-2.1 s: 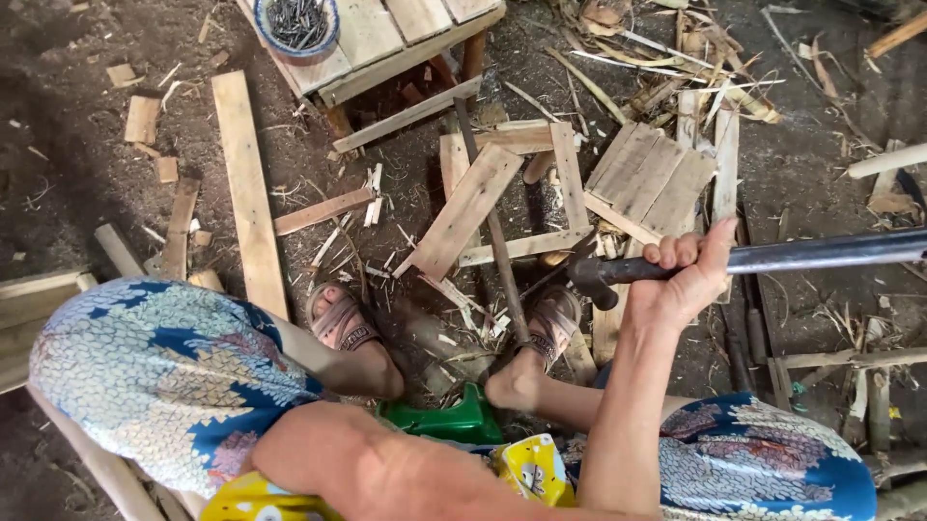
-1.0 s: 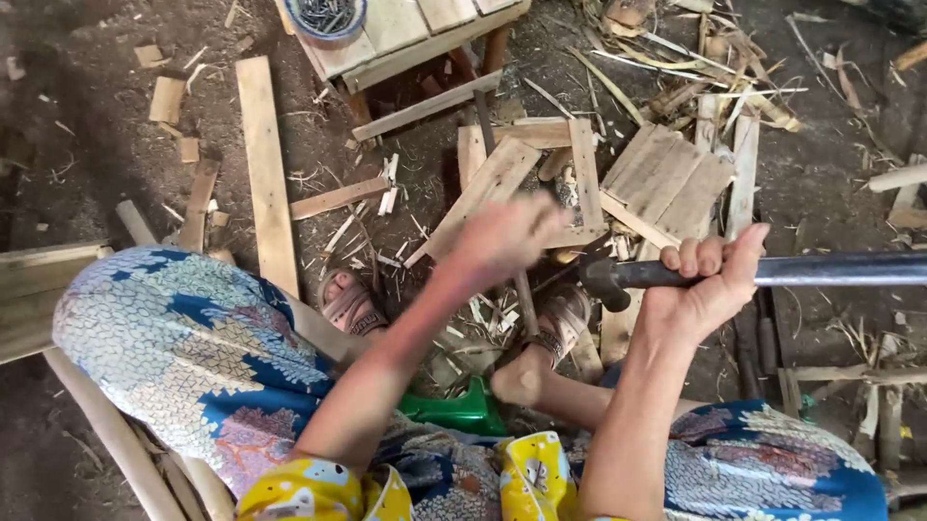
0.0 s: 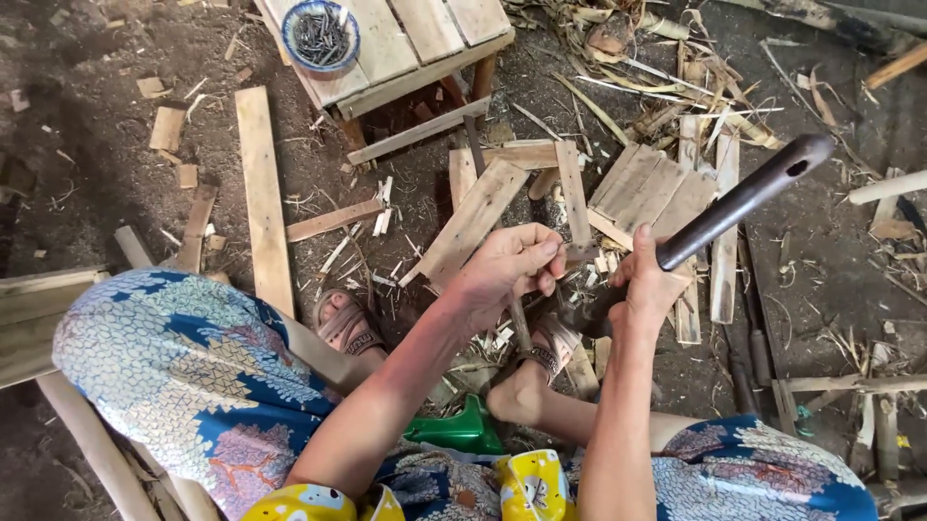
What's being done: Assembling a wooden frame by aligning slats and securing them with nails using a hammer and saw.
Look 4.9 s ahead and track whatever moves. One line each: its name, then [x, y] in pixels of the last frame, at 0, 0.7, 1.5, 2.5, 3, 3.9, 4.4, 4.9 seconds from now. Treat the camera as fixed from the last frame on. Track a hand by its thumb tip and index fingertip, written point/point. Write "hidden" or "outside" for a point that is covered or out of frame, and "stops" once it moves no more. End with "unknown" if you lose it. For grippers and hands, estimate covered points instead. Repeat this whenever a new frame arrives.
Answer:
claw hammer with dark handle: [702, 232] [664, 282] [643, 284] stops
short wide wooden slat: [472, 221] [472, 221] [462, 212] [516, 230] [555, 277] [606, 290] [528, 251] [529, 228]
wooden stool frame with legs: [521, 203] [521, 203] [521, 203] [521, 203] [521, 203] [518, 204] [513, 185] [504, 167]
long rusty metal file: [516, 311] [516, 311] [490, 233] [635, 187] [634, 232] stops
left hand: [556, 240]/[561, 249] [403, 189]/[410, 193] [416, 231]/[417, 233] [461, 226]/[458, 223] [502, 246]/[500, 241] [489, 283]/[471, 251] [466, 253]/[476, 233] [453, 219]/[460, 194]
right hand: [647, 228]/[647, 251] [652, 280]/[677, 286] [502, 261]/[508, 270] [602, 209]/[603, 199] [514, 248]/[514, 242] [652, 271]/[649, 272] [609, 225]/[604, 229] [609, 197]/[602, 200]

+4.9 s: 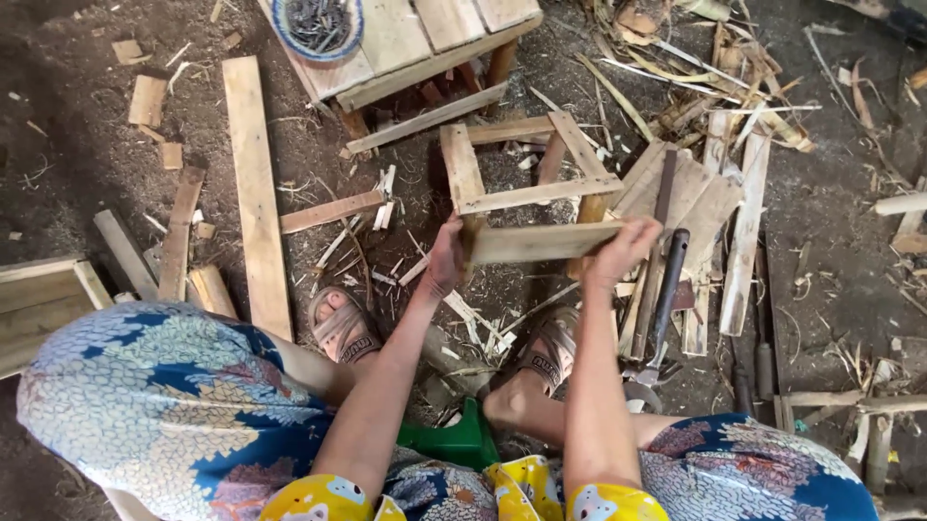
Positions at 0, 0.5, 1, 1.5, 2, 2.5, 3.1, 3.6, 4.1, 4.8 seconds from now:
short wide wooden slat: [547, 242] [576, 271] [542, 229] [542, 207] [544, 223] [522, 285] [514, 272] [521, 274] [521, 274] [514, 271]
wooden stool frame with legs: [526, 174] [524, 167] [533, 164] [534, 164] [536, 178] [528, 208] [531, 202] stops
left hand: [466, 226]/[474, 197] [474, 225]/[478, 200] [467, 205]/[476, 189] [494, 211]/[472, 173] [493, 242]/[476, 198] [472, 290]/[473, 252] [456, 267]/[449, 239] [461, 248]/[455, 236] [461, 249]/[457, 236] [463, 275]/[458, 229]
right hand: [636, 214]/[628, 217] [618, 212]/[615, 229] [642, 204]/[633, 210] [644, 187]/[634, 191] [644, 204]/[637, 203] [611, 270]/[606, 264] [602, 270]/[600, 267] stops

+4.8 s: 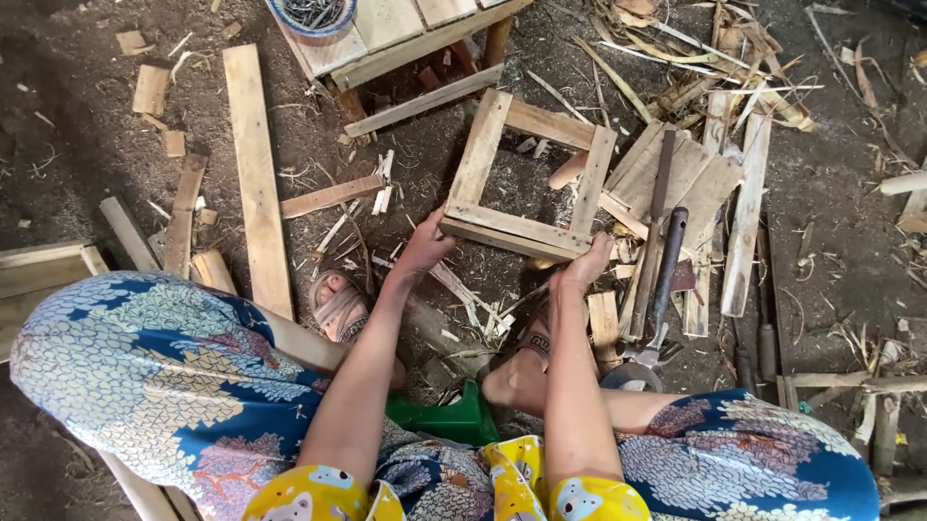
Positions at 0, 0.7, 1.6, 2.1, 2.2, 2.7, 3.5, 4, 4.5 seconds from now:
short wide wooden slat: [510, 242] [516, 243] [544, 215] [523, 206] [527, 212] stops
wooden stool frame with legs: [530, 174] [533, 173] [540, 249] [525, 240] stops
left hand: [459, 244]/[454, 201] [469, 245]/[466, 204] [494, 212]/[484, 207] [477, 195]/[467, 199] [479, 196]/[471, 199] [471, 190]/[475, 201] [448, 191]/[471, 205] [445, 197]/[440, 176] [451, 198]/[459, 179]
right hand: [597, 235]/[595, 235] [605, 234]/[600, 239] [619, 188]/[626, 185] [604, 184]/[606, 188] [609, 181]/[611, 189] [608, 185]/[612, 194] stops

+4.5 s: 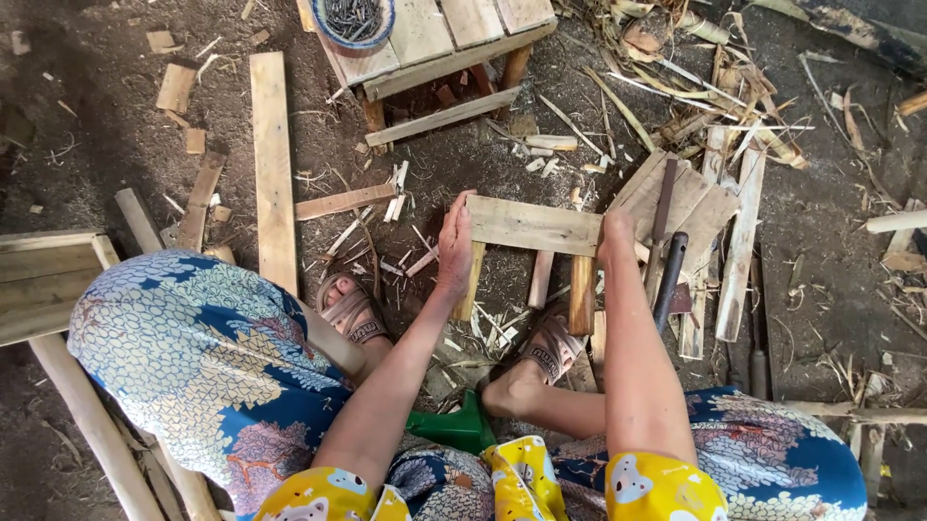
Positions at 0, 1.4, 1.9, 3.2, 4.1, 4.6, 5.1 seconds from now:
short wide wooden slat: [535, 226] [480, 205] [509, 209] [526, 199] stops
wooden stool frame with legs: [529, 259] [527, 234] stops
small wooden offcut block: [598, 337] [598, 337] [598, 337] [598, 337] [651, 291] [516, 265] [503, 267]
left hand: [464, 208]/[472, 190] [480, 199]/[469, 181] [481, 202]/[472, 180] [466, 192]/[453, 174] [463, 190]/[451, 172] stops
right hand: [613, 209]/[607, 212] [402, 18]/[397, 15] [540, 102]/[543, 86] [615, 213]/[616, 211] [644, 297]/[653, 295] [520, 264]/[522, 251] [487, 270]/[486, 261]

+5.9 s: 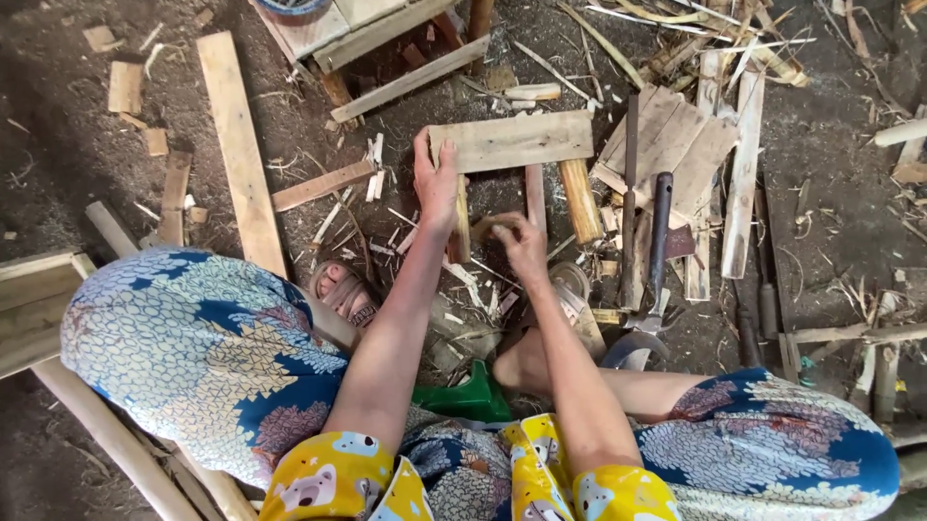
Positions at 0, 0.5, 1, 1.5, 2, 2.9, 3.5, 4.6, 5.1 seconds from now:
small wooden offcut block: [492, 227] [486, 234] [487, 215] [476, 201] [486, 199] [481, 204] [491, 208] [473, 192] [463, 190]
left hand: [444, 143]/[431, 131] [446, 145]/[431, 130] [448, 145]/[434, 133] [453, 147]/[433, 132] [454, 147]/[438, 133] [453, 155]/[438, 144] [451, 151]/[436, 140] [443, 139]/[428, 128] [429, 135]/[413, 125]
right hand: [491, 231]/[489, 224] [472, 238]/[469, 228] [475, 216]/[473, 207] [468, 196]/[465, 183] [473, 197]/[472, 179] [473, 213]/[469, 199] [487, 206]/[487, 202] [457, 180]/[451, 189] [456, 195]/[449, 198]

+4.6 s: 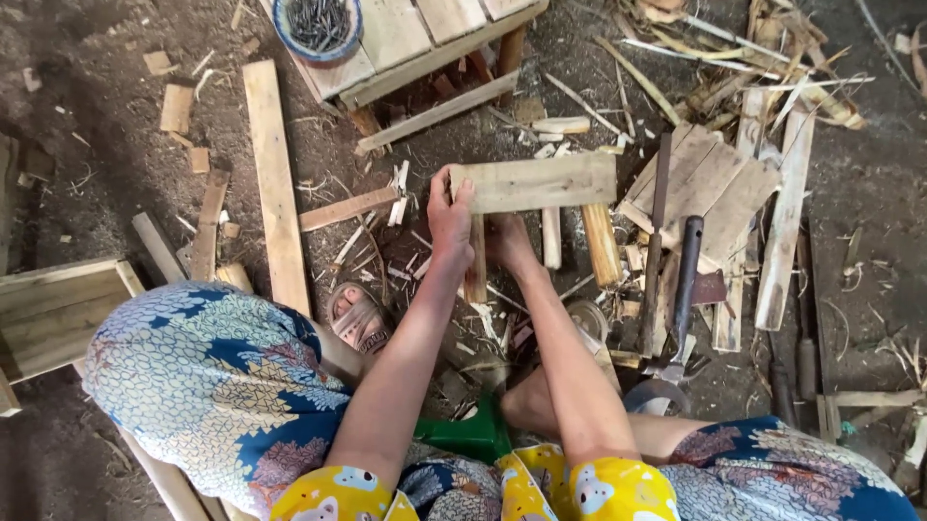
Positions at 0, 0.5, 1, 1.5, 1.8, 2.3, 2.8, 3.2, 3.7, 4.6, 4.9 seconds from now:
small wooden offcut block: [495, 227] [486, 224] hidden hidden hidden [483, 222] [515, 256] [501, 239] [494, 219] [491, 226] [488, 232]
left hand: [466, 179]/[452, 166] [452, 174]/[438, 162] [459, 179]/[446, 167] [458, 171]/[446, 158] [452, 171]/[438, 161] [455, 174]/[441, 163] [451, 174]/[437, 162] [454, 174]/[439, 162] [454, 170]/[440, 160] [457, 168]/[454, 186] [461, 173]/[462, 190]
right hand: [480, 217]/[473, 224] [478, 229]/[471, 231] [476, 230]/[472, 225] [466, 220]/[463, 205] [465, 226]/[467, 209] [468, 235]/[475, 226] [515, 246]/[529, 246] [511, 223]/[500, 228] [493, 200]/[488, 206] [496, 208]/[486, 222] [501, 217]/[488, 229]

